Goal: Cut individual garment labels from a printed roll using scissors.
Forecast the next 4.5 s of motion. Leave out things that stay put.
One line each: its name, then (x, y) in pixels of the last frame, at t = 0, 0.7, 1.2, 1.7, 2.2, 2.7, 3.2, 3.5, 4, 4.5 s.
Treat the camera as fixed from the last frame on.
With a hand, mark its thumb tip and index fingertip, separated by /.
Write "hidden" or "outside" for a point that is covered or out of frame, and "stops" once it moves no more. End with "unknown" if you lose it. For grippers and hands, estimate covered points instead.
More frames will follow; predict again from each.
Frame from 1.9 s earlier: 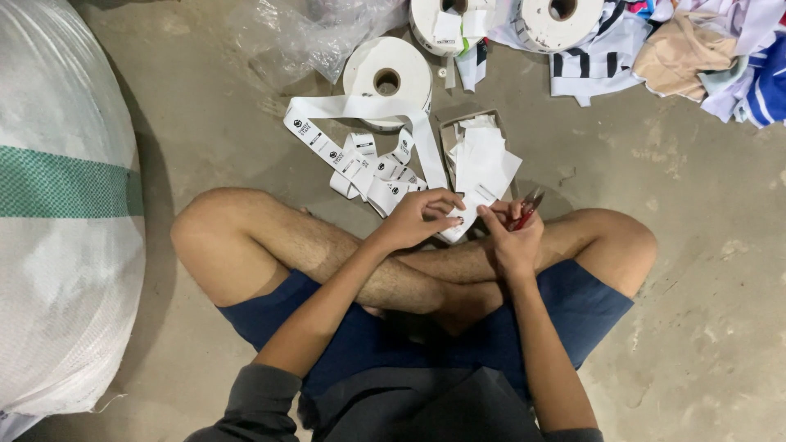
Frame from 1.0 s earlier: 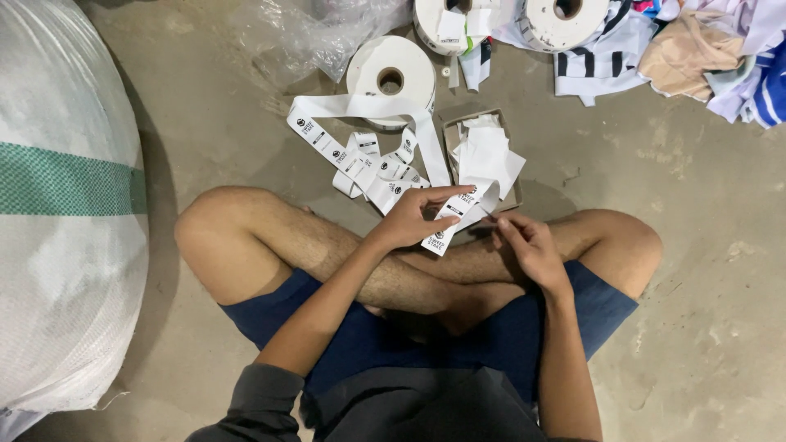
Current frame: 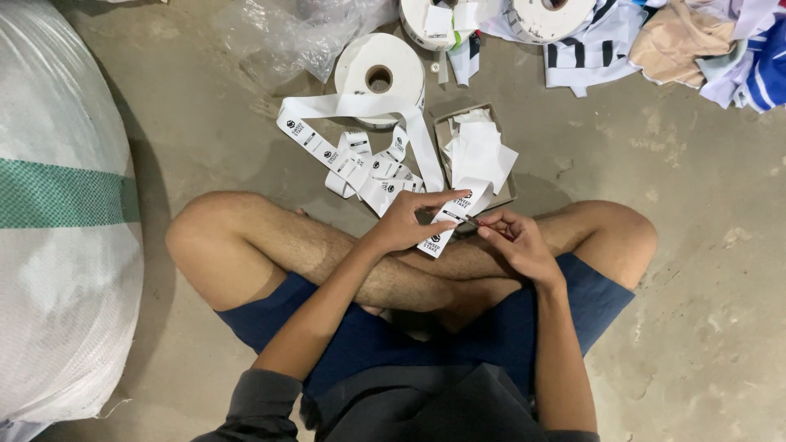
left hand: (458, 226)/(470, 187) (459, 231)/(473, 197) (462, 232)/(474, 197) (462, 232)/(474, 196) (465, 234)/(478, 196) (466, 235)/(479, 196) (463, 238)/(478, 201) stops

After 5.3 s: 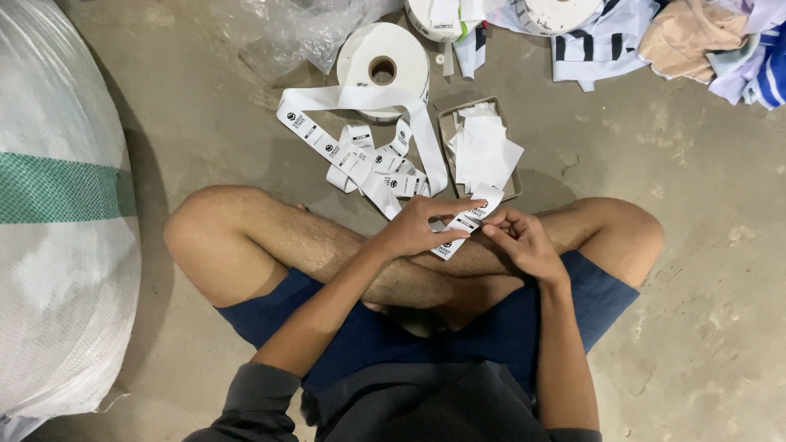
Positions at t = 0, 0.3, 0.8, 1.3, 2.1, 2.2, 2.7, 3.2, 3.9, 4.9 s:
red-handled thread snips: (479, 221) (480, 222) (481, 222) (482, 224) (508, 210) (527, 199) (499, 166) (510, 199) (493, 204) (510, 200)
printed white label strip: (465, 222) (467, 223) (467, 223) (468, 225) (456, 182) (440, 184) (430, 187) (459, 206) (444, 196) (455, 214)
cut white garment label: hidden hidden hidden hidden (461, 217) (484, 196) (479, 178) hidden hidden hidden
left hand: (473, 239)/(488, 201) (472, 240)/(487, 200) (473, 241)/(487, 200) (472, 242)/(489, 201) (461, 213)/(461, 173) (432, 177)/(432, 165) (418, 188)/(418, 181) (443, 236)/(452, 200) (446, 195)/(439, 158) (459, 231)/(462, 177)
right hand: (483, 228)/(481, 225) (481, 228)/(480, 226) (483, 227)/(482, 225) (481, 228)/(481, 229) (476, 208)/(483, 209) (501, 197)/(503, 205) (488, 169)/(496, 170) (467, 200)/(500, 219) (452, 211)/(487, 225) (468, 200)/(497, 212)

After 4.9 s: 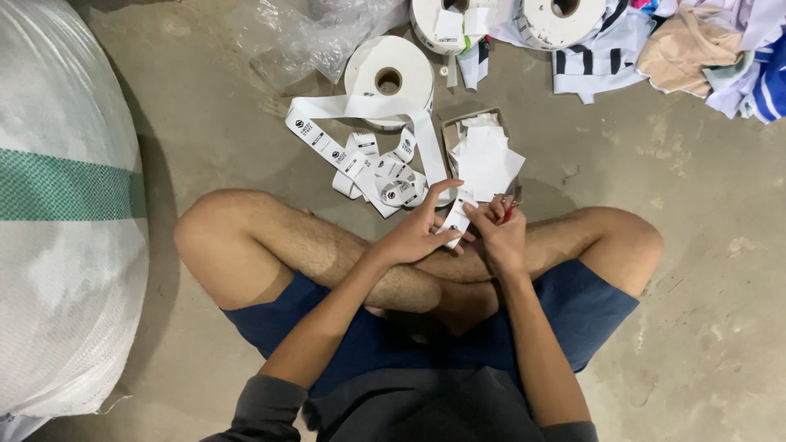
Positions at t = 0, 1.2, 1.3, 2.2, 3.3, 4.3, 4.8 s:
red-handled thread snips: (511, 206) (549, 171) (550, 172) (542, 176) (525, 180) (515, 183) (492, 190)
printed white label strip: (457, 219) (479, 210) (467, 201) (472, 215) (466, 221) (462, 211) (458, 210)
left hand: (462, 235)/(464, 182) (447, 293)/(481, 278) (436, 299)/(461, 289) (463, 254)/(480, 254) (459, 236)/(475, 231) (468, 230)/(473, 223) (463, 219)/(467, 223)
right hand: (470, 206)/(499, 218) (510, 158)/(534, 181) (509, 159)/(532, 181) (499, 169)/(526, 188) (480, 181)/(512, 195) (474, 185)/(501, 198) (460, 197)/(482, 203)

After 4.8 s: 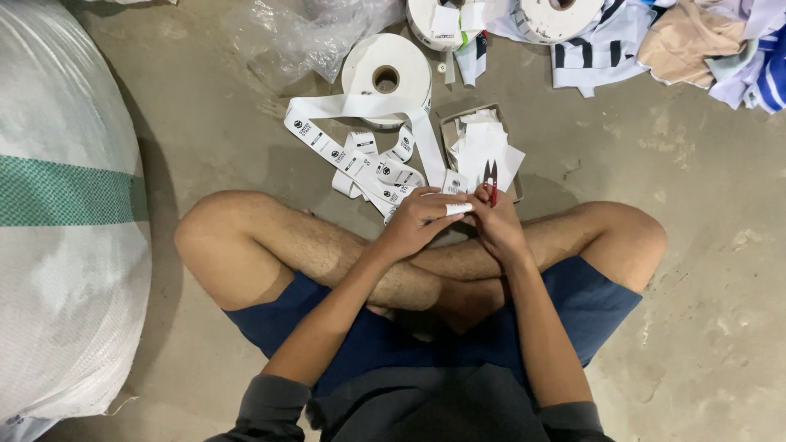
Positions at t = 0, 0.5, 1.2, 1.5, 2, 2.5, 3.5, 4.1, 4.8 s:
red-handled thread snips: (491, 185) (506, 207) (513, 206) stops
left hand: (462, 216)/(465, 219) (458, 212)/(435, 229) (456, 198)/(456, 191) (457, 200)/(458, 190) (458, 200)/(460, 189) (454, 197)/(457, 190) (452, 196)/(456, 194) (458, 206)/(456, 195) (451, 195)/(452, 191)
right hand: (459, 193)/(482, 199) (453, 205)/(495, 224) (463, 200)/(499, 222) (466, 200)/(502, 223) (468, 202)/(503, 224) (463, 204)/(500, 226) (464, 200)/(499, 226) (475, 202)/(508, 226) (461, 208)/(498, 222)

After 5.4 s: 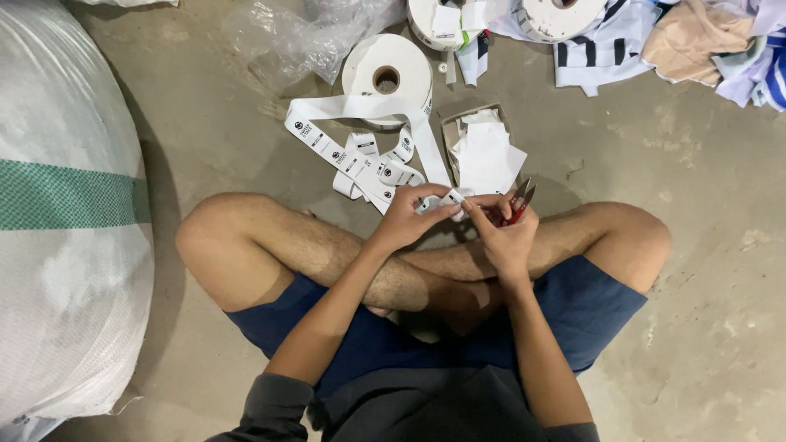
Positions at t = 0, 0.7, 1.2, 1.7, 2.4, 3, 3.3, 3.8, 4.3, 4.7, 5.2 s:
red-handled thread snips: (518, 204) (477, 232) (466, 237) (469, 234) (474, 238) (480, 245) (478, 246) (475, 242) (474, 241) (472, 241) (505, 207)
printed white label strip: (452, 200) (443, 206) (441, 204) (442, 207) (447, 214) (449, 220) (448, 221) (449, 225) (449, 228) (446, 232) (454, 209)
left hand: (458, 208)/(458, 197) (444, 195)/(446, 194) (439, 193)/(440, 193) (444, 195)/(444, 195) (453, 211)/(452, 203) (452, 220)/(452, 214) (452, 220)/(453, 214) (455, 226)/(452, 221) (458, 230)/(454, 227) (457, 232)/(455, 229) (457, 207)/(457, 202)
right hand: (467, 201)/(502, 223) (490, 219)/(478, 267) (474, 223)/(472, 271) (480, 222)/(455, 257) (482, 221)/(471, 263) (487, 241)/(465, 249) (482, 240)/(465, 250) (481, 237)/(463, 249) (479, 236)/(462, 247) (479, 237)/(461, 249) (469, 212)/(477, 210)

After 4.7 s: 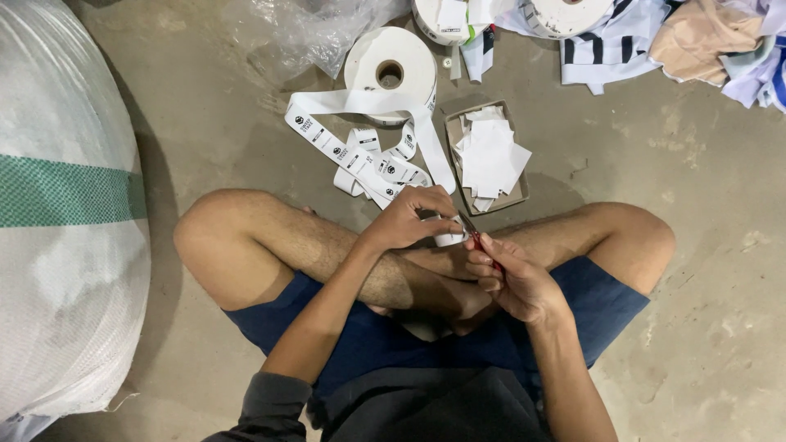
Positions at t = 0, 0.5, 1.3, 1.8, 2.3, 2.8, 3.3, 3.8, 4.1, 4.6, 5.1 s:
red-handled thread snips: (475, 239) (510, 205) (555, 172) (532, 171) (513, 169) (514, 179) (508, 184) (484, 193) (487, 190) (479, 198) (490, 193)
printed white label strip: (450, 230) (457, 207) (442, 208) (455, 186) (448, 182) (471, 213) (461, 195) (428, 186) (441, 193) (438, 196) (443, 184)
left hand: (460, 230)/(459, 226) (461, 204)/(461, 200) (453, 191)/(447, 189) (448, 186)/(454, 180) (445, 196)/(450, 167) (463, 233)/(476, 223) (459, 201)/(449, 198) (418, 158)/(422, 155) (435, 173)/(432, 167) (437, 186)/(417, 150) (442, 196)/(442, 172)
right hand: (482, 236)/(464, 247) (473, 210)/(481, 208) (537, 169)/(528, 184) (492, 181)/(495, 176) (509, 171)/(507, 180) (476, 188)/(506, 201) (468, 192)/(502, 208) (443, 208)/(477, 216) (448, 206)/(480, 211) (442, 212)/(476, 219) (452, 202)/(480, 213)

